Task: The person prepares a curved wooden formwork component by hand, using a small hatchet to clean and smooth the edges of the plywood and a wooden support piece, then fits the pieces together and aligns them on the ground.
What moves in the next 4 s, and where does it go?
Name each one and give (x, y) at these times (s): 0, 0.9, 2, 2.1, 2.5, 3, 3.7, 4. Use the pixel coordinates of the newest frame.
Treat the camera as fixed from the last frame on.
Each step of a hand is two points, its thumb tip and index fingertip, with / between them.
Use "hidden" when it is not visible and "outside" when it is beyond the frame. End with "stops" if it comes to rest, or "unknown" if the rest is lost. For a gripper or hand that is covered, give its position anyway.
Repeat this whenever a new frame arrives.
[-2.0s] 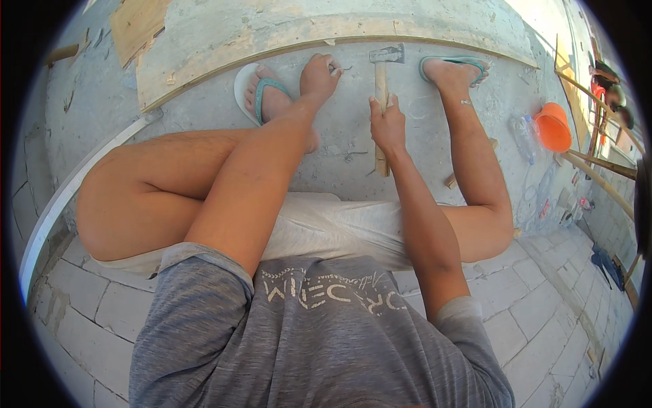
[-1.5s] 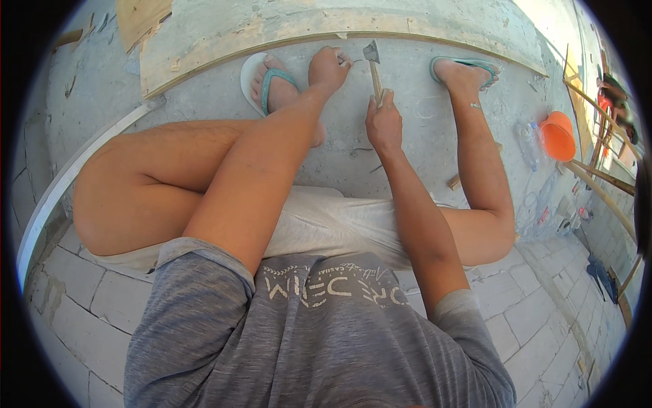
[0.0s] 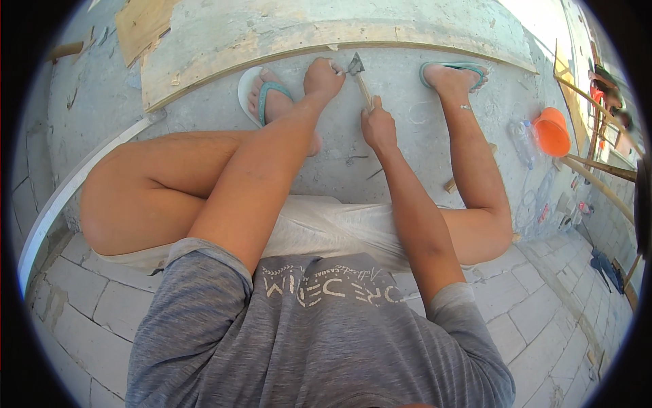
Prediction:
small hatchet with wooden handle: (364, 88) (370, 116) (370, 116) (370, 116) (374, 123) (372, 116) (406, 87) (399, 81)
small metal nail: (344, 72) (314, 10) outside outside outside (376, 26) (372, 27) (370, 28)
left hand: (341, 72)/(336, 72) (313, 15)/(308, 11) outside outside outside (384, 28)/(377, 26) (380, 28)/(376, 26) (377, 27)/(374, 24)
right hand: (362, 110)/(375, 101) (404, 60)/(398, 62) (331, 38)/(331, 36) (301, 44)/(303, 38) (357, 95)/(371, 86) (362, 126)/(370, 116) (400, 99)/(397, 98) (395, 98)/(396, 93)

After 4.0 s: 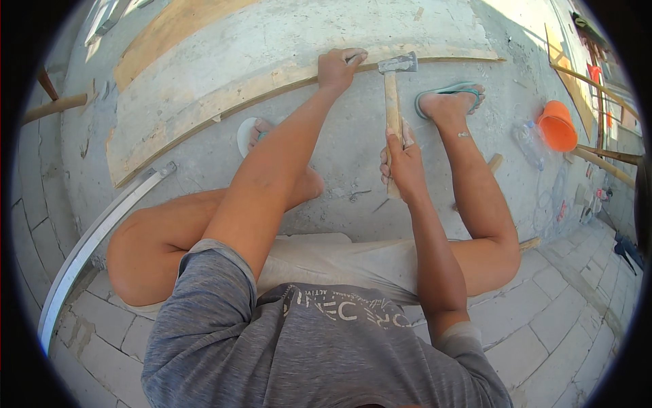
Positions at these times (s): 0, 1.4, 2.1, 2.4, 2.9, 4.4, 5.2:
small hatchet with wooden handle: (392, 110) (384, 86) (391, 87) (451, 64) (396, 91) (392, 124) (388, 137)
left hand: (365, 54)/(362, 51) (336, 56)/(326, 33) unknown
right hand: (390, 129)/(392, 122) (382, 108)/(393, 109) (388, 109)/(397, 108) (399, 96)/(409, 96) (393, 109)/(401, 111) (375, 132)/(376, 141) (365, 148)/(375, 152)

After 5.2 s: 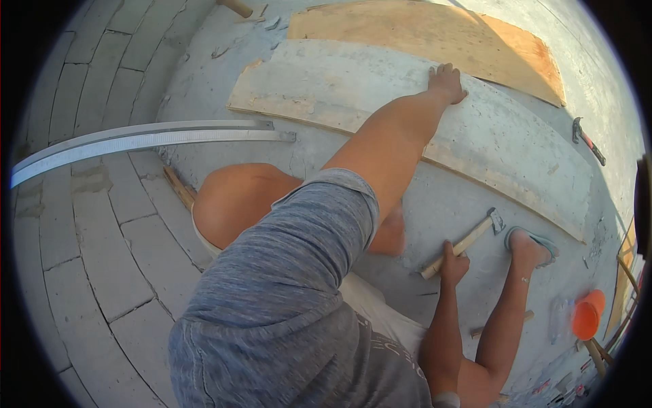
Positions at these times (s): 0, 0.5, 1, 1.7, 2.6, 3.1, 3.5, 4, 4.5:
small hatchet with wooden handle: (467, 243) (466, 241) (467, 238) (456, 243) (457, 234) (455, 231) (459, 233) (458, 229) (463, 235)
grey plywood panel with wooden batten: (448, 122) (435, 118) (401, 84) (437, 135) (536, 176) (525, 189) (504, 173) (486, 113) (437, 105)
left hand: (464, 91)/(453, 70) (481, 85)/(460, 60) (528, 130)/(507, 101) (516, 206)/(516, 201) (533, 181)/(530, 158) (501, 201)/(500, 193) (506, 201)/(503, 186) (451, 63)/(432, 42) (406, 86)/(395, 65)

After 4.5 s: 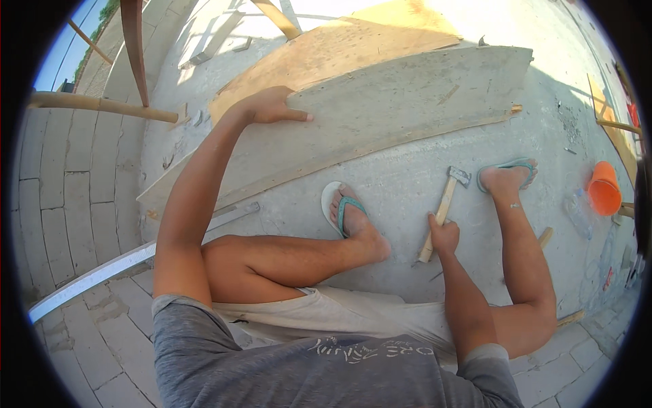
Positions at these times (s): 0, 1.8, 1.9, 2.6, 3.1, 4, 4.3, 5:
small hatchet with wooden handle: (444, 206) (442, 200) (442, 200) (442, 200) (442, 200) (454, 172) (452, 131) (431, 121)
grey plywood panel with wooden batten: (341, 117) (369, 131) (366, 133) (375, 108) (358, 142) stops
tan plywood sheet: (326, 53) (325, 31) (322, 22) outside outside (373, 95) (381, 86) (369, 82)
left hand: (311, 118)/(299, 105) (283, 54)/(279, 50) (275, 42)/(271, 41) outside outside (319, 90)/(300, 78) (326, 81)/(307, 69) (317, 74)/(301, 54)
right hand: (429, 213)/(437, 225) (401, 150)/(419, 138) (402, 154)/(421, 144) (372, 80)/(387, 62) (405, 125)/(415, 117) (438, 180)/(446, 180) (437, 138)/(447, 139) (424, 127)/(435, 125)

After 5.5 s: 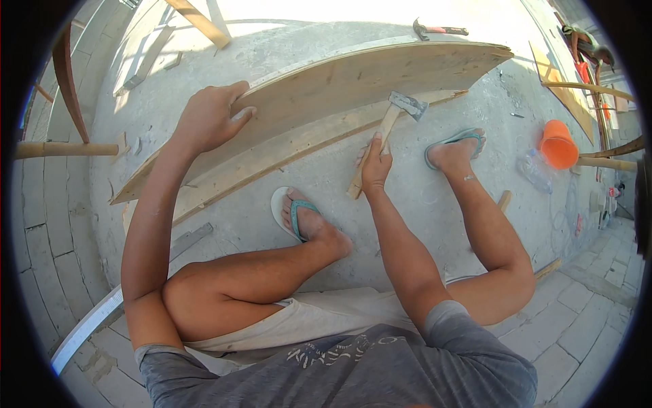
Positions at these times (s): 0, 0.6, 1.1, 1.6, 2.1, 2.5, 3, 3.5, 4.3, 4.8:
small hatchet with wooden handle: (384, 131) (398, 189) (398, 189) (398, 189) (398, 189) (398, 189) (398, 189) (402, 188) (394, 199) (380, 189)
tan plywood sheet: (311, 92) (337, 152) (296, 183) (206, 179) (225, 65) (177, 209) stops
small metal nail: hidden (380, 117) (390, 125) (446, 108) (386, 186) (386, 167) (387, 179) (367, 177) (361, 164) (362, 163)
left hand: (251, 108)/(244, 91) (274, 200)/(274, 180) (297, 211)/(297, 194) (250, 104)/(240, 95) (208, 81)/(206, 69) (339, 152)/(340, 145) (388, 172)/(387, 173) (364, 176)/(360, 169) (357, 164)/(354, 162) (358, 165)/(356, 164)
right hand: (372, 133)/(365, 137) (403, 77)/(411, 81) (386, 118)/(394, 122) (458, 103)/(455, 105) (386, 183)/(388, 183) (388, 162)/(385, 164) (391, 172)/(389, 177) (392, 198)/(408, 188) (395, 200)/(395, 206) (384, 197)/(396, 194)

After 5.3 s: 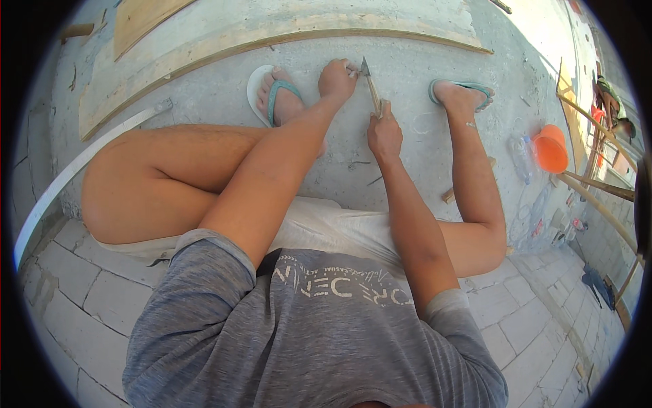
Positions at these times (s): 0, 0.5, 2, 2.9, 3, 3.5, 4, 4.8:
small hatchet with wooden handle: (373, 92) (376, 91) (376, 90) (389, 105) (392, 106) (389, 118) (389, 118) (385, 103)
grey plywood panel with wooden batten: (270, 20) (270, 20) (270, 20) (270, 20) (270, 20) (270, 20) (320, 5) (328, 14)
small metal nail: (359, 71) (360, 70) (360, 71) (364, 71) (366, 70) (369, 62) (381, 61) (409, 30)
left hand: (356, 71)/(353, 68) (356, 69)/(352, 66) (358, 71)/(353, 69) (358, 74)/(351, 68) (361, 74)/(353, 67) (370, 66)/(360, 61) (378, 65)/(380, 54) (417, 29)/(413, 24)
right hand: (374, 111)/(383, 102) (373, 107)/(383, 102) (377, 109)/(385, 106) (384, 102)/(396, 105) (392, 95)/(404, 96) (464, 43)/(473, 52) (469, 38)/(480, 47) (373, 101)/(393, 98)

